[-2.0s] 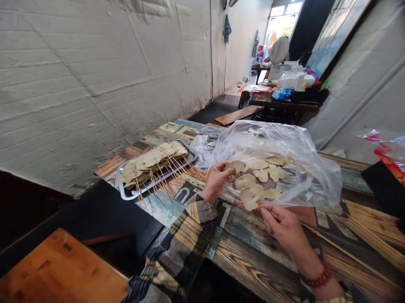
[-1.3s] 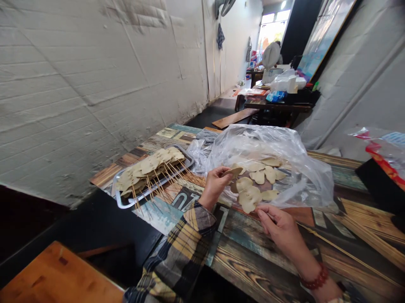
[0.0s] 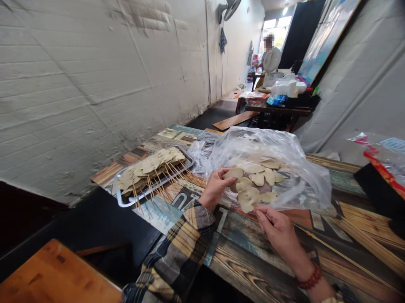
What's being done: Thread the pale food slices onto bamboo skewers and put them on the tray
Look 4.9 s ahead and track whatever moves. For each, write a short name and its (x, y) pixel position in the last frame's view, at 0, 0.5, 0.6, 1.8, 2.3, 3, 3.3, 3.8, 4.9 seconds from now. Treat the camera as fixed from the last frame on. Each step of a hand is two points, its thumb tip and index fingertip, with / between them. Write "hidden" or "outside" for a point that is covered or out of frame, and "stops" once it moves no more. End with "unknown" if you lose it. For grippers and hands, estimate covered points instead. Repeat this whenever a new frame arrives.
bamboo skewer with pale slices: (248, 199) (249, 199) (248, 199) (247, 198) (247, 197) (244, 196) (242, 195) (238, 193) (245, 186)
left hand: (239, 178)/(235, 173) (234, 174)/(232, 177) (234, 174)/(232, 177) (236, 178)/(233, 181) (235, 177)/(235, 181) (233, 172)/(234, 173) (235, 175)/(234, 176) (231, 172)/(230, 174) (243, 181)/(245, 181)
right hand: (256, 211)/(252, 215) (257, 211)/(252, 214) (257, 211)/(253, 213) (257, 211)/(253, 212) (256, 211)/(252, 214) (254, 207)/(250, 212) (249, 205)/(245, 212) (249, 207)/(244, 213) (249, 201)/(244, 206)

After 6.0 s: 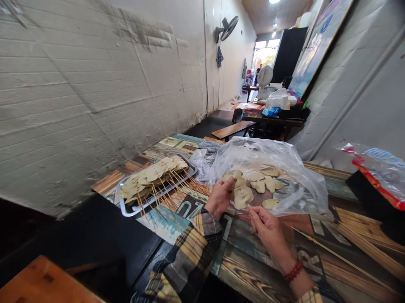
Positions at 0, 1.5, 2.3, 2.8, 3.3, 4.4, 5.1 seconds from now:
bamboo skewer with pale slices: (242, 197) (248, 191) (245, 197) (188, 190) (128, 184) hidden hidden
pale food slice: (232, 177) (243, 174) (235, 179) (179, 178) (115, 177) hidden hidden
thin bamboo skewer: (335, 254) (335, 254) (335, 254) (335, 254) (335, 254) (335, 254) (370, 268)
left hand: (235, 177)/(237, 176) (245, 185)/(241, 183) (235, 184)/(236, 181) (224, 178)/(231, 179) (223, 180)/(232, 181) (234, 177)/(236, 179) (253, 189)/(252, 187)
right hand: (249, 209)/(246, 216) (254, 205)/(252, 213) (253, 218)/(252, 215) unknown

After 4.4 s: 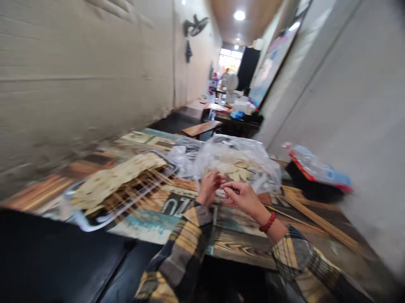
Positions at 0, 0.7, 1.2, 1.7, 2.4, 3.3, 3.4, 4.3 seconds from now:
thin bamboo skewer: (292, 218) (308, 219) (297, 214) (296, 216) (304, 222) (278, 213) (274, 214) (270, 207)
left hand: (221, 170)/(221, 173) (240, 177)/(237, 177) (266, 207)/(267, 208) (268, 210)/(268, 215) (209, 191)/(200, 196) (241, 181)/(240, 184) (240, 173)/(240, 175) unknown
right hand: (225, 189)/(219, 191) (283, 208)/(279, 209) (276, 211)/(272, 210) (275, 212)/(269, 211) (285, 209)/(278, 207) (263, 183)/(254, 178) (264, 182)/(256, 178) (264, 180)/(256, 175)

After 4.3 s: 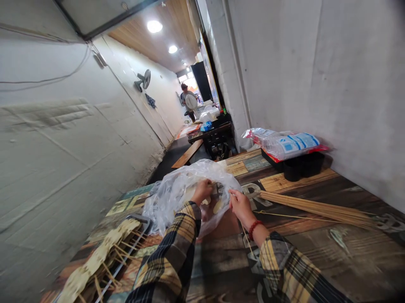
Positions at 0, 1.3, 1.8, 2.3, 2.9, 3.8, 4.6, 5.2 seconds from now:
thin bamboo skewer: (242, 227) (246, 228) (249, 230) (243, 234) (235, 242) (233, 239) (232, 240) (225, 251)
pale food slice: hidden (208, 199) (207, 210) (204, 208) (210, 216) (210, 218) (200, 214) (194, 213)
small stack of pale food slices: hidden (206, 202) (202, 220) (201, 220) (203, 221) (203, 221) (196, 216) (192, 216)
translucent plastic bag of slices: (201, 195) (204, 216) (209, 211) stops
right hand: (230, 195)/(226, 191) (232, 199)/(230, 194) (236, 193)/(235, 190) unknown

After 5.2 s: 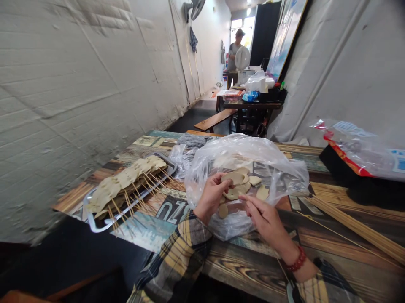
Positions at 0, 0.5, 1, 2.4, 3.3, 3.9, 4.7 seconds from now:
pale food slice: (234, 178) (234, 177) (234, 177) (235, 182) (238, 183) (240, 183) (246, 187)
small stack of pale food slices: (230, 181) (230, 181) (230, 180) (230, 187) (231, 189) stops
left hand: (234, 180)/(232, 180) (233, 180)/(232, 180) (234, 182)/(233, 180) (234, 180)/(231, 185) (236, 184)/(233, 188) (236, 183)/(235, 186) (243, 186)/(241, 190)

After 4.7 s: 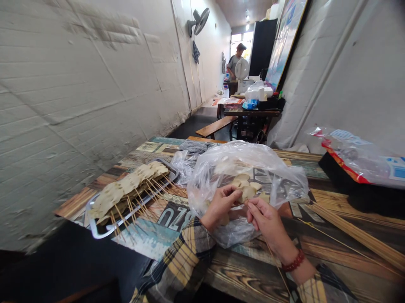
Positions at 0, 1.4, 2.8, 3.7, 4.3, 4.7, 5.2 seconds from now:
thin bamboo skewer: (266, 242) (271, 225) (257, 219) (254, 218) (253, 217) (253, 216) (251, 214)
pale food slice: (247, 194) (253, 189) (242, 201) stops
small stack of pale food slices: (235, 196) (232, 185) (229, 184) (228, 183) (229, 185) stops
left hand: (245, 192)/(243, 196) (235, 183)/(237, 185) (231, 187)/(228, 182) (228, 185)/(227, 183) (226, 187)/(229, 185) (231, 189)/(231, 187) (229, 186)/(226, 187)
right hand: (247, 202)/(245, 208) (257, 198)/(254, 204) (248, 210)/(245, 216) (247, 212)/(244, 218) (247, 212)/(244, 219) (247, 211)/(244, 216) (246, 212)/(243, 215)

